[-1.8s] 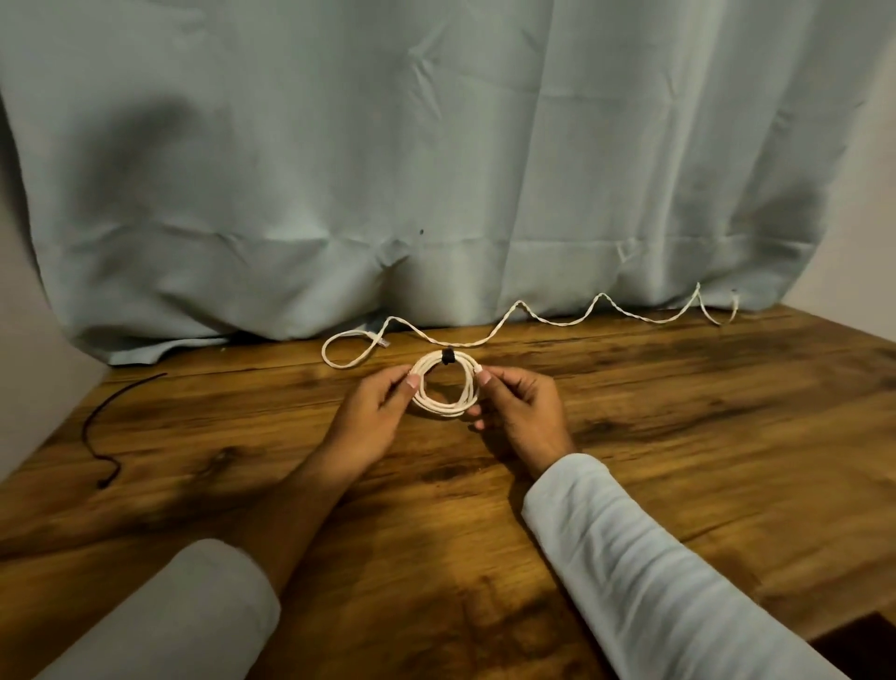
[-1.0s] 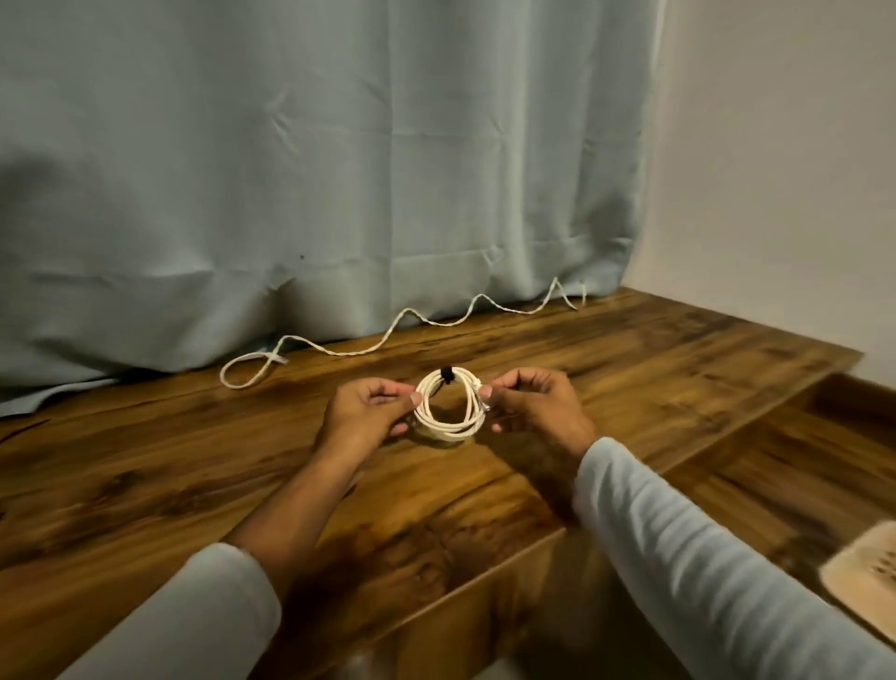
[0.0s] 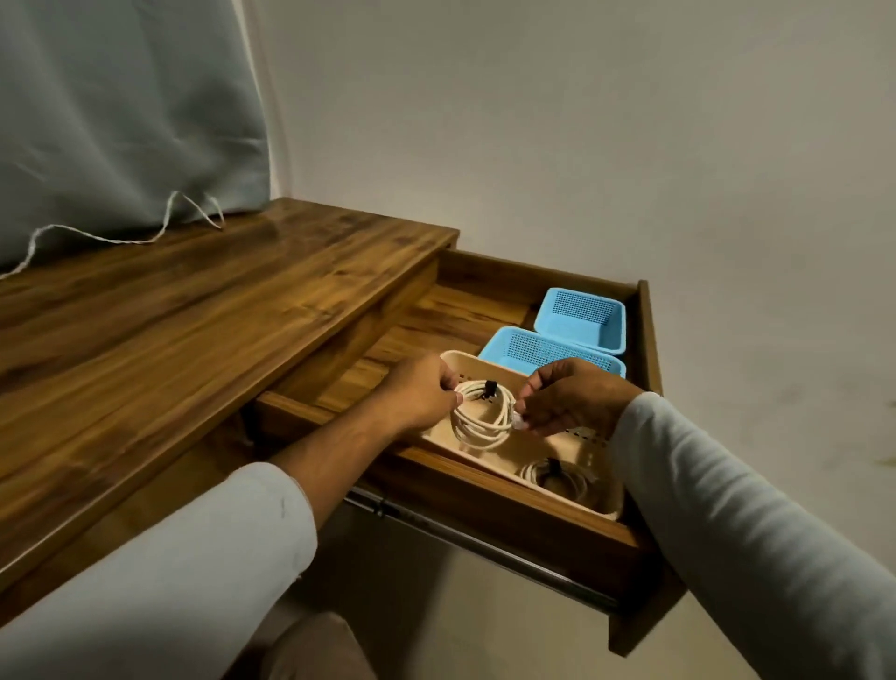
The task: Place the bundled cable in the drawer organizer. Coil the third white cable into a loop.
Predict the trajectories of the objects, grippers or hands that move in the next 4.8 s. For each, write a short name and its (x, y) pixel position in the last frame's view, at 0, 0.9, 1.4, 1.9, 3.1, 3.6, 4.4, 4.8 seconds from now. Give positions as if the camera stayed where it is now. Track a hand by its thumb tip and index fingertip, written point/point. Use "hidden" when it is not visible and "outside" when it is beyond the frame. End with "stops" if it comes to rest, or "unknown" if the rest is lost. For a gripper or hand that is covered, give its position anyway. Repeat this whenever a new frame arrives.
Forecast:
white cable bundle with black tie: (483, 414) (484, 453) hidden hidden hidden hidden hidden hidden
twisted white cable: (84, 233) (84, 233) (84, 233) (84, 233) outside outside outside outside
left hand: (459, 395)/(462, 396) (366, 328)/(380, 329) outside outside outside outside outside outside
right hand: (526, 414)/(520, 408) (425, 369)/(425, 363) outside outside outside outside outside outside

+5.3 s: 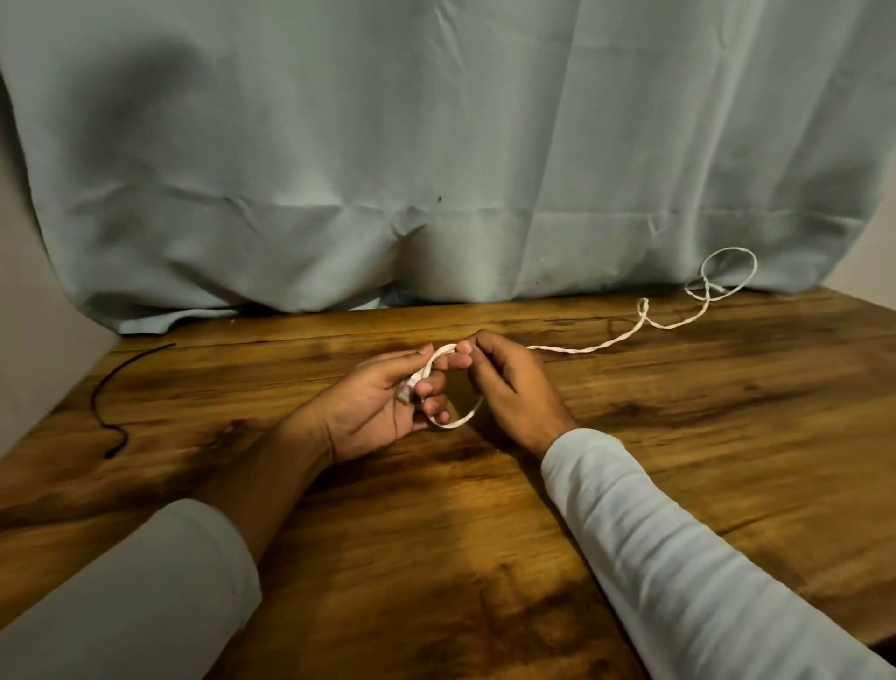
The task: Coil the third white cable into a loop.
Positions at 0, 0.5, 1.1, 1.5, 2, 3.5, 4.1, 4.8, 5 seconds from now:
twisted white cable: (539, 348) (558, 375) (538, 373) (510, 360) (436, 372) (441, 380) (442, 378) (441, 373) (415, 342)
left hand: (437, 350)/(474, 367) (420, 329)/(424, 346) (351, 308)/(369, 316) (417, 339)/(431, 359) (437, 351)/(444, 386) (435, 335)/(447, 370) (430, 344)/(465, 360) (427, 338)/(438, 351) (388, 315)/(393, 324)
right hand: (464, 344)/(458, 368) (456, 344)/(451, 368) (431, 396)/(432, 389) (408, 415)/(400, 401) (460, 351)/(457, 351) (452, 358)/(465, 368) (457, 360)/(461, 372) (453, 356)/(459, 373) (456, 358)/(466, 367)

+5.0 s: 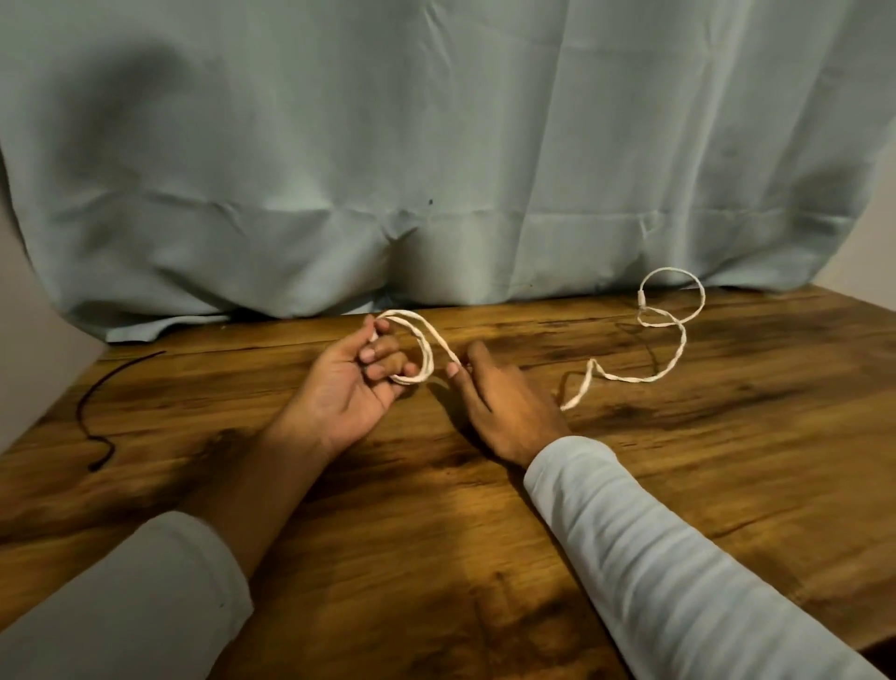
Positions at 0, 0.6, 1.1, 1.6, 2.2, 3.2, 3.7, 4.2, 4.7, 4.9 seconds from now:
twisted white cable: (409, 346) (389, 370) (396, 368) (425, 381) (396, 350) (417, 377) (412, 359) (380, 350) (378, 366) (405, 378)
left hand: (380, 320)/(385, 329) (372, 324)/(392, 334) (410, 342)/(423, 362) (432, 358)/(455, 382) (376, 315)/(383, 323) (419, 347)/(440, 377) (390, 321)/(406, 339) (352, 315)/(369, 328) (374, 328)/(393, 340) (410, 347)/(427, 368)
right hand: (449, 363)/(460, 371) (400, 415)/(414, 416) (415, 409)/(409, 395) (463, 351)/(455, 336) (440, 392)/(453, 352) (467, 345)/(458, 326) (447, 382)/(464, 327) (433, 398)/(433, 391) (408, 400)/(404, 379) (433, 371)/(434, 355)

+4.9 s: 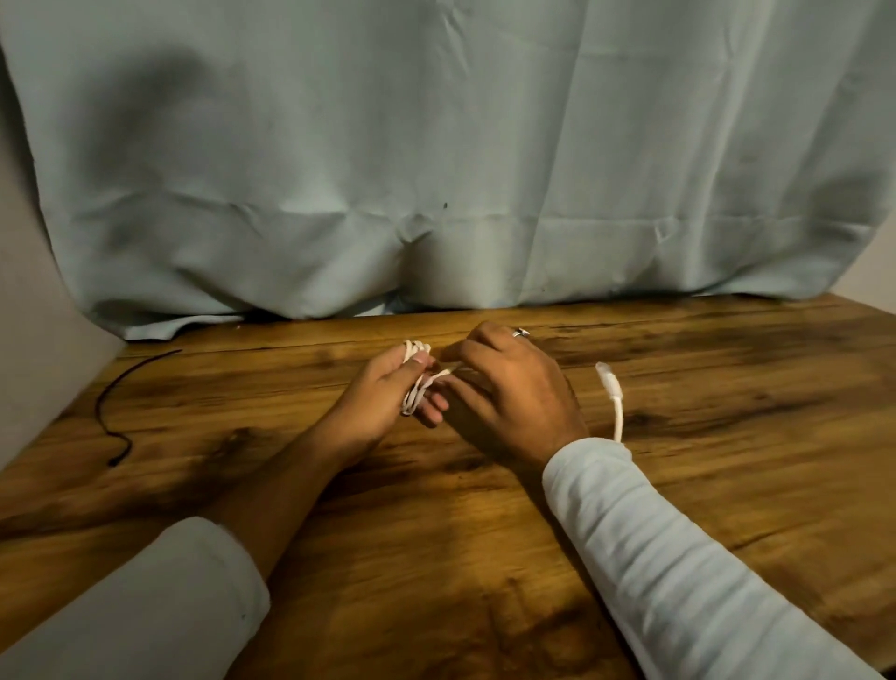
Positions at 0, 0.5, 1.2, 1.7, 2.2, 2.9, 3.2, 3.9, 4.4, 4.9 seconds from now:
twisted white cable: (419, 380) (427, 384) (437, 376) (379, 367) (426, 377) (429, 385) (442, 389) (447, 365) (449, 385) (444, 383)
left hand: (423, 350)/(439, 371) (432, 357)/(453, 382) (420, 329)/(436, 355) (370, 319)/(387, 332) (433, 349)/(444, 380) (424, 341)/(425, 370) (448, 347)/(454, 378) (434, 350)/(428, 357) (460, 368)/(460, 387) (432, 330)/(441, 378)
right hand: (447, 374)/(447, 358) (465, 357)/(459, 337) (465, 371)/(456, 345) (417, 422)/(416, 418) (474, 357)/(454, 342) (453, 360)/(436, 342) (456, 366)/(462, 374) (460, 356)/(471, 359) (460, 366)/(474, 376) (457, 363)/(469, 375)

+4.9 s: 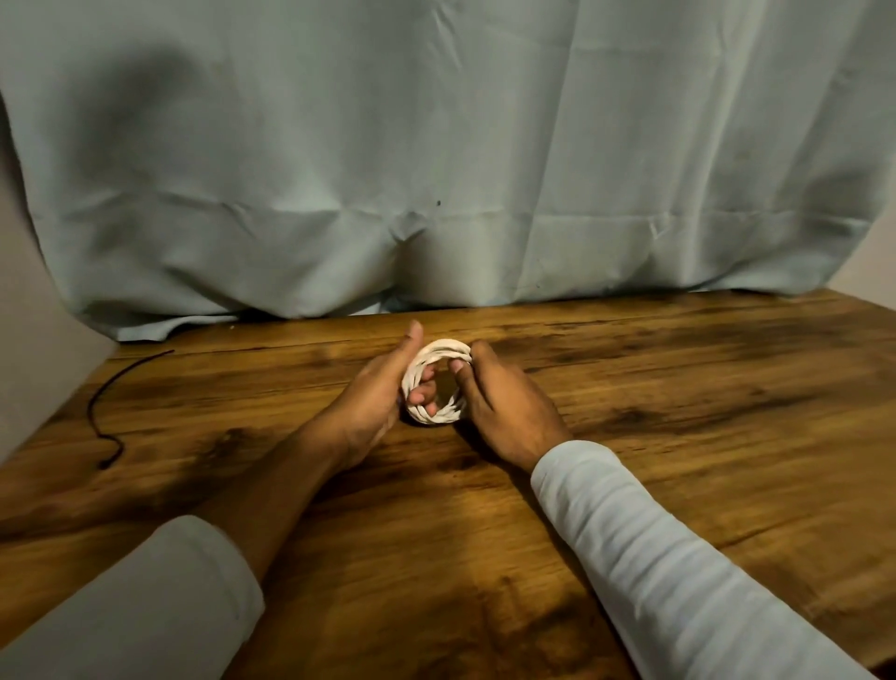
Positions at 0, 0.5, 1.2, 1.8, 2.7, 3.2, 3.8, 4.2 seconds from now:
twisted white cable: (438, 381) (434, 384) (443, 388) (446, 383) (440, 384) (437, 387) (239, 376) (38, 341)
black zip tie: (90, 405) (90, 405) (90, 405) (90, 405) (90, 405) (90, 405) (90, 405) (109, 433)
left hand: (425, 329)/(435, 377) (426, 335)/(426, 383) (440, 361)/(435, 393) (439, 369)/(436, 383) (430, 370)/(421, 390) (430, 369)/(427, 396) (221, 325)/(230, 367) (25, 320)/(63, 346)
right hand: (451, 361)/(463, 373) (442, 369)/(462, 378) (448, 369)/(463, 373) (456, 367)/(470, 370) (452, 364)/(465, 368) (452, 375)/(468, 370) (255, 348)/(269, 360) (105, 442)/(101, 426)

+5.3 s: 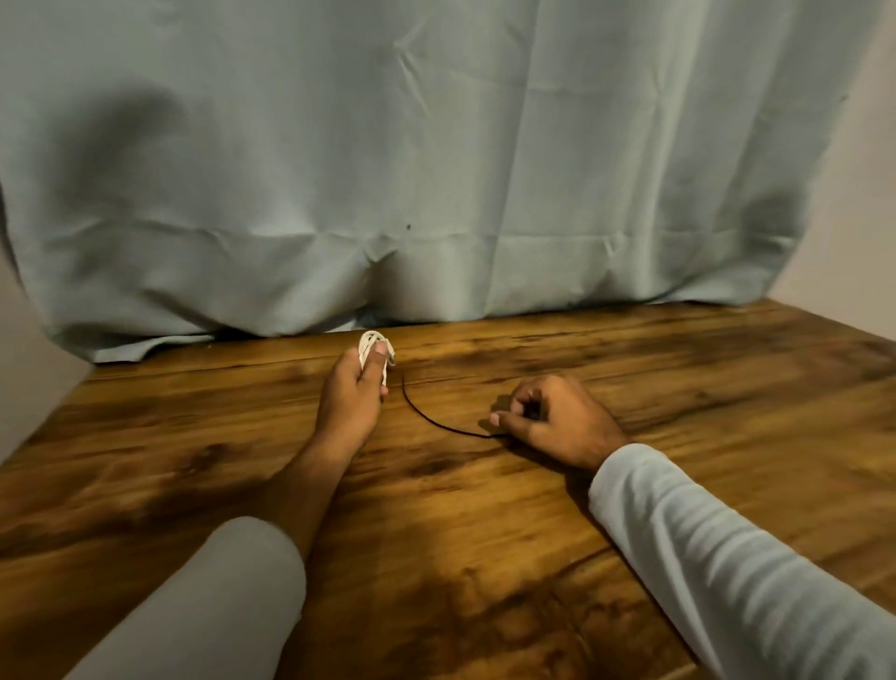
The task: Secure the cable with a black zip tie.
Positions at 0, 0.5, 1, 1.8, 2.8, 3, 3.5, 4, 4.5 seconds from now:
twisted white cable: (377, 356) (376, 354) (380, 354) (387, 348) (407, 336) (424, 343) (437, 344) (416, 358) (364, 359)
black zip tie: (445, 428) (416, 396) (435, 366) (430, 371) (436, 379) (435, 375) (452, 381) (444, 378) (409, 346)
left hand: (378, 341)/(387, 361) (376, 339)/(385, 361) (381, 339)/(390, 362) (366, 326)/(393, 354) (396, 332)/(415, 357) (411, 341)/(427, 367) (434, 345)/(431, 352) (405, 343)/(410, 331) (350, 337)/(355, 334)
right hand: (488, 416)/(516, 428) (424, 388)/(428, 390) (444, 361)/(442, 363) (441, 373)/(437, 388) (446, 380)/(444, 392) (437, 369)/(432, 383) (434, 364)/(425, 357) (431, 370)/(428, 369) (471, 338)/(468, 327)

